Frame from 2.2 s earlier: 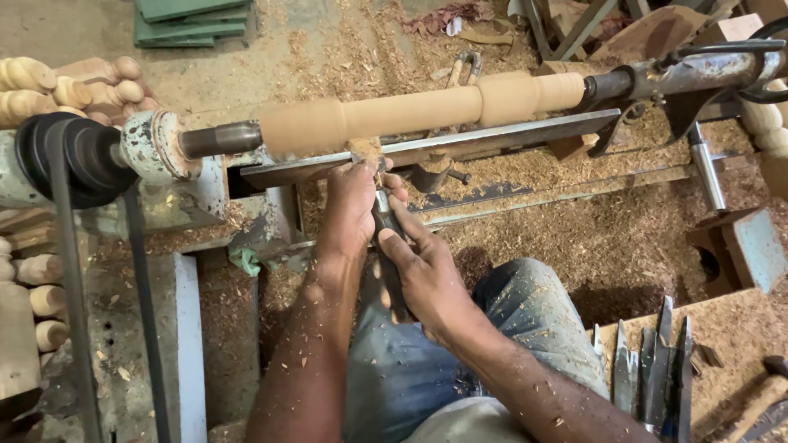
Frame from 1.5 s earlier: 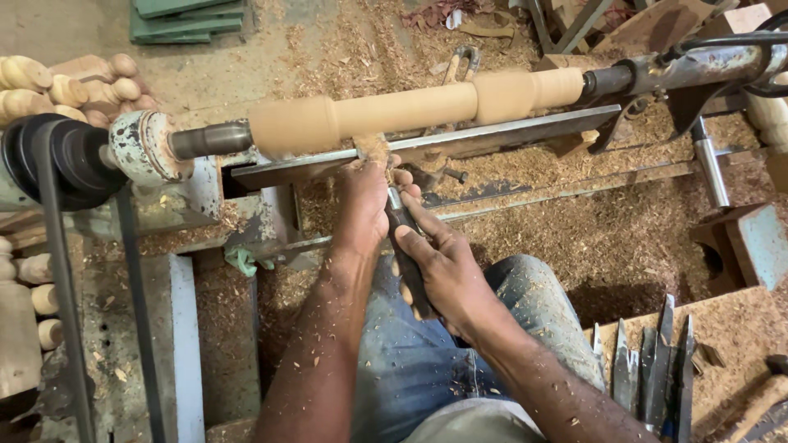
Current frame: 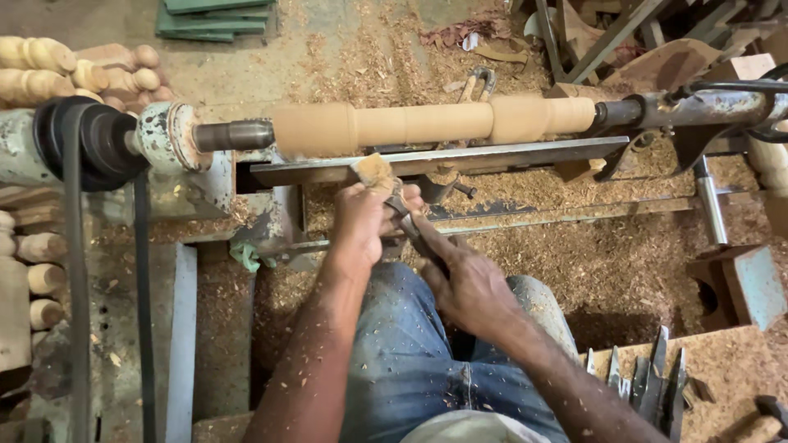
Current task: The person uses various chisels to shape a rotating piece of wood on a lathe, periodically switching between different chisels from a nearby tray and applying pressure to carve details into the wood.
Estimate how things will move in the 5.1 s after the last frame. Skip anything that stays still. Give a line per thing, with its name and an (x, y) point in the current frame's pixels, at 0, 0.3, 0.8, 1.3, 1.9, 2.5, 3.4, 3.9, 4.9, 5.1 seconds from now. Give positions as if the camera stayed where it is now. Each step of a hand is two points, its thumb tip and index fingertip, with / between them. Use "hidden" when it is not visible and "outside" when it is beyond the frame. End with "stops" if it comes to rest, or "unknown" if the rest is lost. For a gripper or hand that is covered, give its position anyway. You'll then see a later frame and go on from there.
wide-blade chisel with dark handle: (408, 219) (429, 206) (440, 192) (439, 191) (431, 215) (447, 200) (453, 175) (435, 233) (412, 257) (537, 287)
left hand: (384, 177)/(396, 181) (373, 173)/(380, 172) (378, 175)/(382, 171) (377, 177)/(381, 173) (379, 179)/(383, 177) (386, 180)/(394, 181) (391, 177)/(395, 175) (392, 178)/(399, 179) (365, 214)/(378, 208) (382, 259)/(384, 237)
right hand: (418, 259)/(421, 203) (442, 232)/(431, 194) (459, 206)/(436, 179) (454, 209)/(433, 179) (441, 244)/(433, 199) (462, 221)/(442, 185) (476, 190)/(456, 162) (448, 258)/(435, 212) (415, 282)/(421, 233) (526, 326)/(554, 272)

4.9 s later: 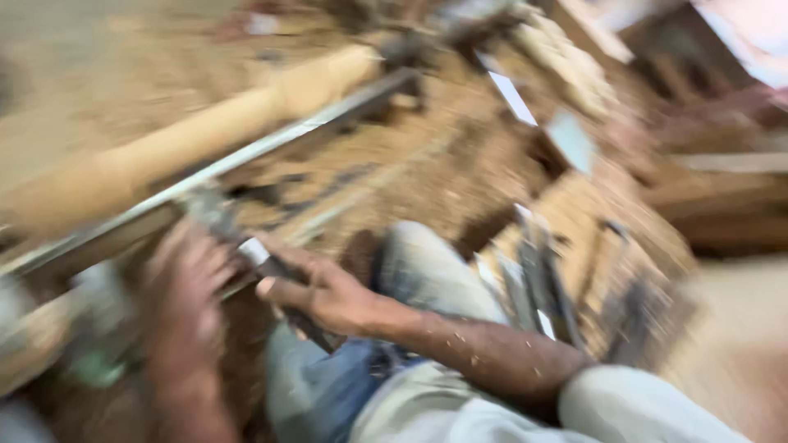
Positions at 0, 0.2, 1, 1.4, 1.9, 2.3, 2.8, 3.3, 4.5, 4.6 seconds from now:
wide-blade chisel with dark handle: (261, 257) (416, 227) (611, 248) (617, 239) (613, 237) stops
flat pointed steel chisel: (517, 293) (517, 293) (517, 293) (517, 293) (517, 293) (517, 293) (564, 309) (557, 282) (381, 208) (377, 205)
left hand: (197, 237)/(215, 224) (247, 272)/(241, 249) (416, 278)/(410, 282) (438, 276)/(430, 277) outside unknown
right hand: (272, 279)/(265, 230) (397, 265)/(401, 207) (583, 247)/(592, 250) (601, 238)/(609, 232) unknown

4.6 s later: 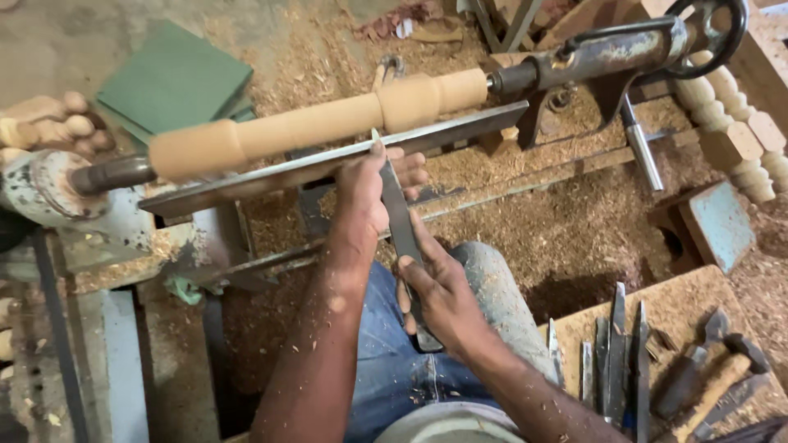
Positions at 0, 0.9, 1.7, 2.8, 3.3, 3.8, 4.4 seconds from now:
flat pointed steel chisel: (404, 240) (437, 230) (392, 246) (396, 241) (384, 246) (413, 233) (407, 237)
left hand: (378, 144)/(402, 156) (371, 139)/(409, 156) (351, 143)/(388, 163) (357, 140)/(393, 163) (374, 140)/(402, 168) (359, 144)/(395, 162) (357, 143)/(396, 161)
right hand: (402, 266)/(410, 215) (443, 241)/(436, 196) (389, 268)/(394, 216) (391, 256)/(393, 207) (380, 273)/(405, 220) (414, 259)/(414, 212) (411, 263)/(413, 213)

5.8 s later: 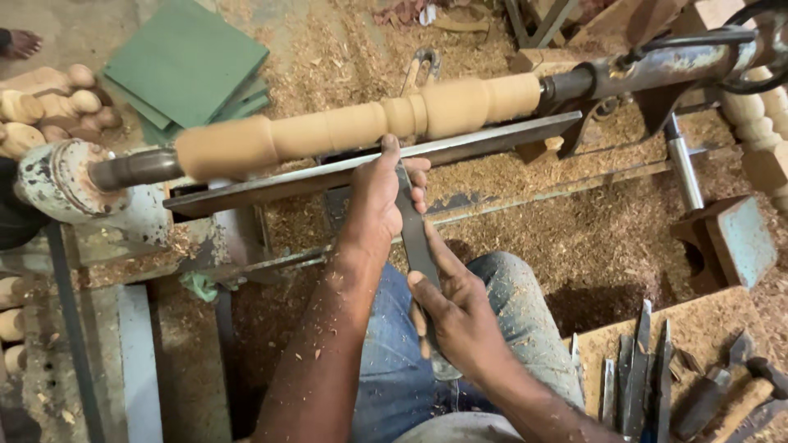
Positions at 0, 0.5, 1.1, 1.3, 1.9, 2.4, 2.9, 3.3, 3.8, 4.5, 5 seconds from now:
flat pointed steel chisel: (417, 252) (463, 218) (438, 249) (461, 246) (425, 256) (416, 255) (412, 255) (417, 258) (475, 244) (423, 254) (445, 248)
left hand: (388, 135)/(424, 166) (373, 137)/(425, 153) (414, 136)/(446, 162) (408, 136)/(442, 158) (412, 137)/(438, 168) (420, 135)/(442, 169) (423, 135)/(441, 171) (417, 136)/(439, 168) (407, 135)/(442, 158) (418, 137)/(443, 169) (409, 132)/(439, 159)
right hand: (411, 278)/(424, 219) (479, 242)/(458, 200) (438, 286)/(455, 227) (465, 273)/(465, 215) (420, 285)/(439, 228) (405, 284)/(434, 229) (397, 281)/(428, 228) (407, 282)/(434, 225) (480, 267)/(473, 210) (413, 281)/(440, 224) (442, 277)/(454, 216)

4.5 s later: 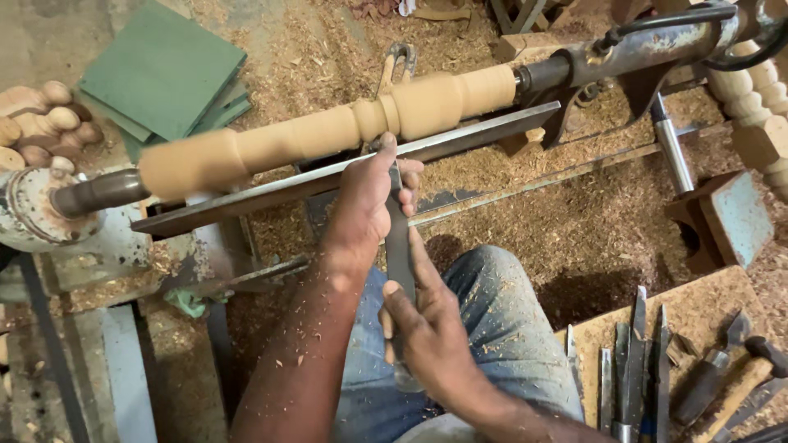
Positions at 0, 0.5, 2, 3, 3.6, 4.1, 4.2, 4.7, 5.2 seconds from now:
flat pointed steel chisel: (399, 256) (422, 249) (334, 265) (325, 275) (336, 267) (338, 269) (334, 268) (338, 267) (375, 243)
left hand: (387, 135)/(417, 166) (379, 130)/(412, 157) (294, 151)/(331, 166) (299, 148)/(336, 173) (297, 145)/(329, 170) (286, 146)/(324, 172) (287, 145)/(325, 174) (295, 143)/(329, 171) (287, 149)/(326, 159)
right hand: (385, 287)/(412, 225) (416, 281)/(428, 215) (318, 301)/(325, 233) (300, 309)/(323, 244) (312, 298)/(329, 235) (313, 300)/(323, 237) (311, 301)/(323, 237) (318, 299)/(330, 236) (360, 271)/(353, 217)

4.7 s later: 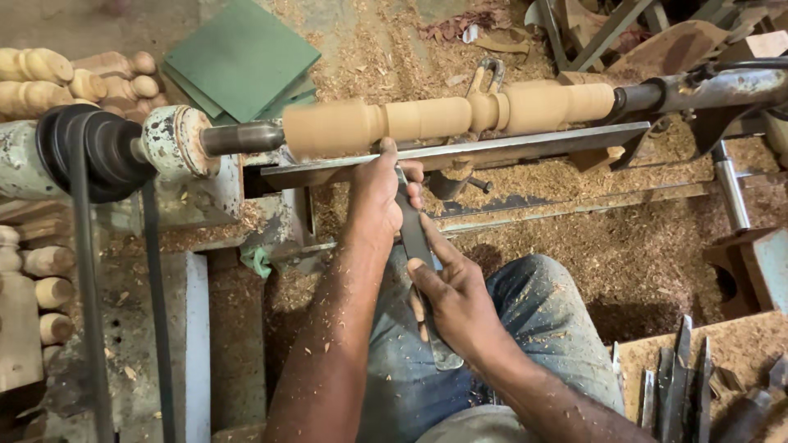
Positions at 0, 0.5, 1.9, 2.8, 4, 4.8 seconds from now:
flat pointed steel chisel: (416, 249) (453, 231) (400, 258) (417, 262) (410, 260) (436, 243)
left hand: (387, 137)/(411, 165) (378, 142)/(409, 156) (394, 144)/(419, 168) (393, 150)/(420, 175) (399, 149)/(423, 176) (396, 143)/(422, 164)
right hand: (412, 267)/(421, 217) (456, 245)/(445, 202) (387, 281)/(408, 218) (402, 290)/(421, 228) (396, 281)/(418, 228) (428, 262)/(432, 212)

